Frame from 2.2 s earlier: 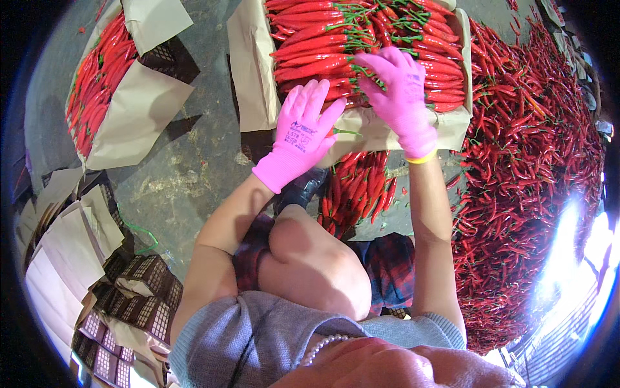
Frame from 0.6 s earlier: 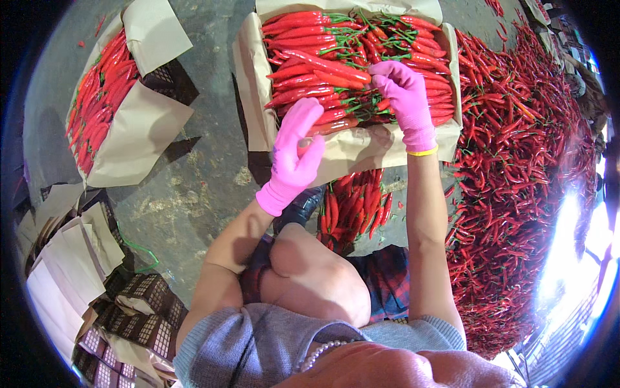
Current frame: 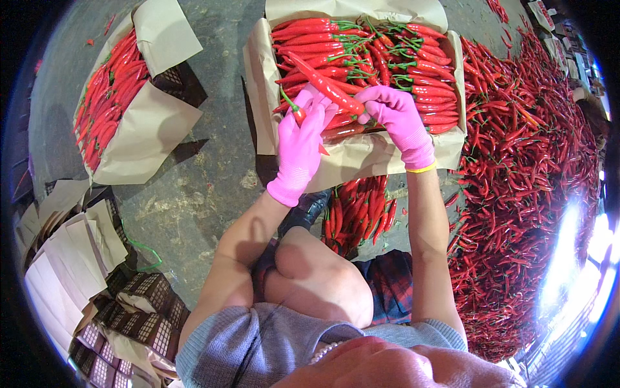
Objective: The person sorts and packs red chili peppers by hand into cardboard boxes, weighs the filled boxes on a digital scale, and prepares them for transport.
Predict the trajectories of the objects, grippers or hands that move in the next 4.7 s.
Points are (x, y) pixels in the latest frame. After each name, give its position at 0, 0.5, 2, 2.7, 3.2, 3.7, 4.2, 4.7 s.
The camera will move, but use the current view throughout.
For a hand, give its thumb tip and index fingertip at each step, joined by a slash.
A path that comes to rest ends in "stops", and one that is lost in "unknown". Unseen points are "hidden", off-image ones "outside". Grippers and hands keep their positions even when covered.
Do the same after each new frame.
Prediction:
large red chili pepper: (327, 85) (249, 118) (282, 78) (266, 41) (267, 89) (311, 108) (431, 180) (420, 226)
small red chili pepper: (303, 122) (244, 151) (269, 111) (249, 71) (254, 126) (311, 142) (395, 167) hidden
left hand: (320, 103)/(320, 83) (247, 121)/(250, 111) (275, 80)/(283, 70) (258, 41)/(266, 34) (255, 90)/(266, 80) (307, 127)/(312, 115) (385, 162)/(393, 150) (380, 239)/(390, 220)
right hand: (367, 105)/(358, 100) (364, 96)/(363, 84) (336, 60)/(334, 55) (350, 46)/(351, 34) (362, 100)/(379, 73) (327, 134)/(326, 108) (416, 196)/(418, 178) (411, 233)/(415, 229)

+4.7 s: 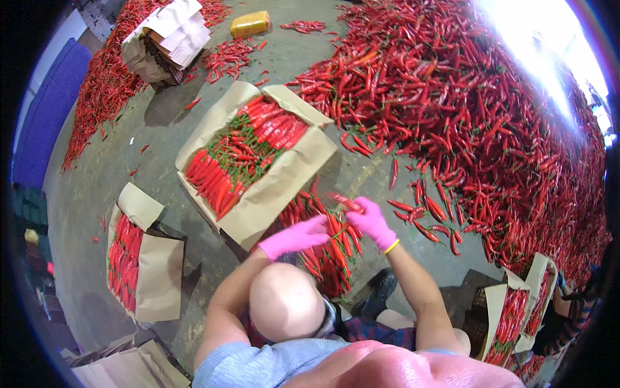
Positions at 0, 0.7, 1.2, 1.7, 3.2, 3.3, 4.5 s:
large red chili pepper: (347, 203) (358, 221) (361, 214) hidden hidden hidden hidden
left hand: (321, 236)/(324, 221) (263, 227)/(267, 218) (257, 242)/(249, 239) (320, 235)/(320, 223) (191, 228)/(191, 216) (188, 223)/(188, 212) (185, 205)/(182, 194)
right hand: (351, 214)/(353, 209) (360, 232)/(366, 223) (367, 221)/(369, 213) (375, 242)/(374, 236) (226, 180)/(203, 167) (225, 175)/(209, 161) (206, 193)/(197, 188)

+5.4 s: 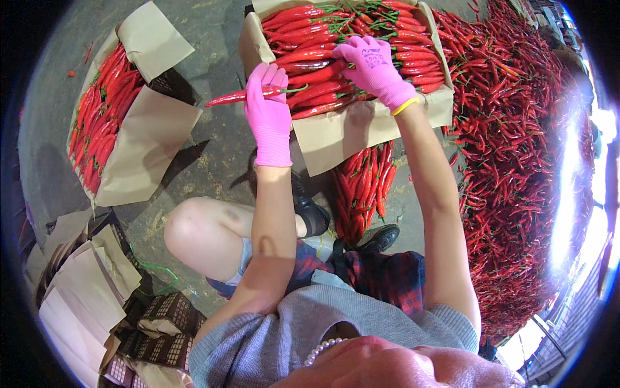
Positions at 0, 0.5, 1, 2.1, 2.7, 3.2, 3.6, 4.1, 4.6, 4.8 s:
long slender red chili pepper: (242, 96) (245, 106) (235, 125) (269, 131) (322, 123) (475, 211) (451, 227) (420, 220) hidden hidden
left hand: (248, 74)/(262, 64) (247, 85)/(261, 70) (231, 106)/(246, 84) (266, 112)/(288, 101) (358, 109)/(369, 97) (471, 207)/(475, 196) (450, 225)/(452, 219) (421, 221)/(422, 218) (369, 108)/(365, 105) (380, 122)/(369, 116)
right hand: (345, 67)/(337, 55) (344, 73)/(349, 60) (355, 82)/(361, 71) (370, 85)/(374, 72) (417, 117)/(425, 89) (474, 237)/(460, 217) (449, 244)/(437, 235) (429, 229)/(433, 215) (357, 290)/(359, 284) (335, 310)/(336, 304)

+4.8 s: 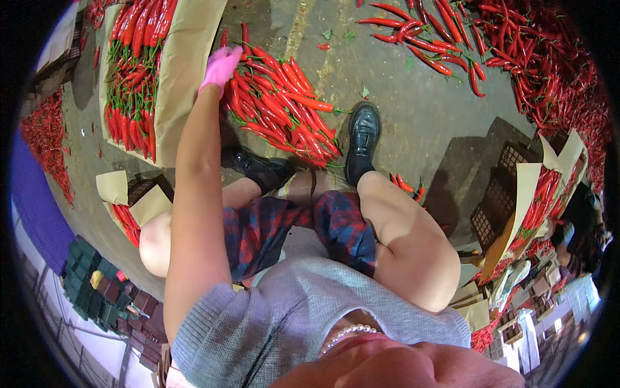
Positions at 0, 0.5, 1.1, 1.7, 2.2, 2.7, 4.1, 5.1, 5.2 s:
red chili pepper with green stem: hidden hidden (287, 30) (341, 47) (341, 47) (341, 47) hidden hidden hidden
bunch of red chili peppers: hidden (246, 71) (221, 45) (233, 31) (277, 90) (268, 44) (315, 59) (304, 117) (304, 105)
left hand: (238, 49)/(234, 54) (245, 76)/(247, 63) (227, 48)/(220, 46) (250, 42)/(243, 36) (273, 104)/(267, 89) (274, 60)/(272, 51) (322, 57)/(318, 49) (294, 114)/(296, 106) (302, 104)/(307, 95)
right hand: (408, 226)/(408, 218) (305, 100)/(287, 88) (289, 41)/(297, 33) (289, 75)/(290, 57) (372, 69)/(371, 52) (338, 79)/(336, 71) (341, 20)/(347, 12) (303, 120)/(296, 104) (311, 110)/(303, 93)

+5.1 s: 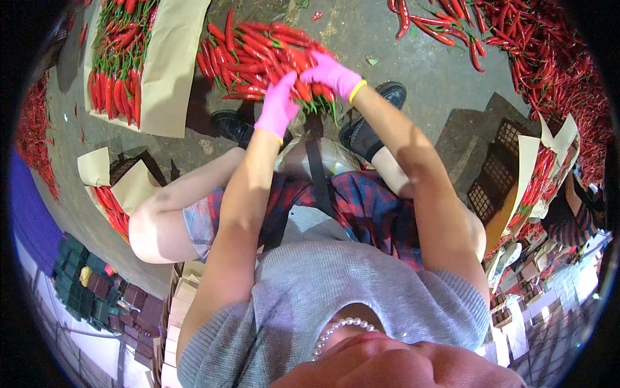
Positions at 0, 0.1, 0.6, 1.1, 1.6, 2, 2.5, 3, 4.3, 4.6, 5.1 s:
bunch of red chili peppers: (304, 80) (305, 66) (276, 106) (243, 105) (265, 88) (286, 112) (299, 82) (285, 75) (323, 95) (354, 64) (362, 76)
left hand: (294, 76)/(295, 70) (304, 64)/(308, 57) (273, 103)/(272, 95) (240, 104)/(243, 96) (260, 85)/(254, 75) (283, 108)/(267, 81) (297, 85)/(293, 69) (274, 78)/(282, 68) (325, 91)/(320, 73) (362, 62)/(352, 43) (373, 79)/(365, 48)
right hand: (303, 82)/(296, 67) (313, 70)/(304, 54) (281, 110)/(272, 99) (245, 108)/(246, 95) (265, 94)/(266, 75) (287, 114)/(286, 95) (304, 87)/(301, 74) (282, 76)/(286, 63) (329, 93)/(317, 83) (360, 65)/(353, 54) (369, 78)/(359, 66)

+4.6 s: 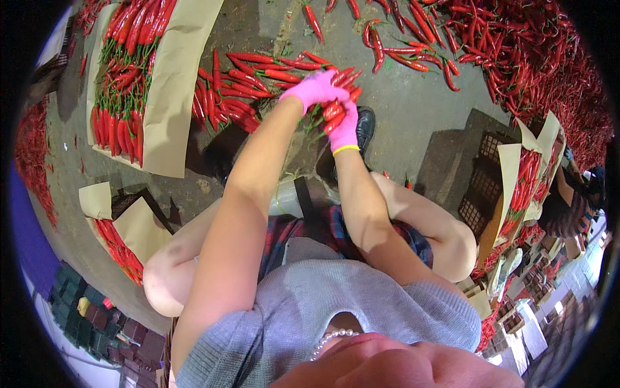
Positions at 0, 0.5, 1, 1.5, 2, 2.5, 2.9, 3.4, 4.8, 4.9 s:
bunch of red chili peppers: (339, 99) (347, 110) (317, 129) (334, 106) (348, 111) (320, 90) (304, 117) (308, 164) (110, 78) (115, 70)
left hand: (345, 98)/(336, 80) (355, 113)/(348, 83) (317, 125)/(312, 104) (334, 104)/(333, 87) (358, 110)/(347, 95) (315, 88)/(317, 68) (297, 102)/(312, 113) (301, 145)/(316, 158) (100, 56)/(111, 45) (104, 50)/(109, 40)
right hand: (344, 100)/(337, 90) (353, 112)/(344, 101) (318, 127)/(309, 115) (335, 105)/(329, 96) (357, 109)/(349, 98) (319, 88)/(307, 67) (302, 107)/(295, 107) (303, 146)/(294, 161) (104, 64)/(104, 57) (109, 55)/(112, 47)

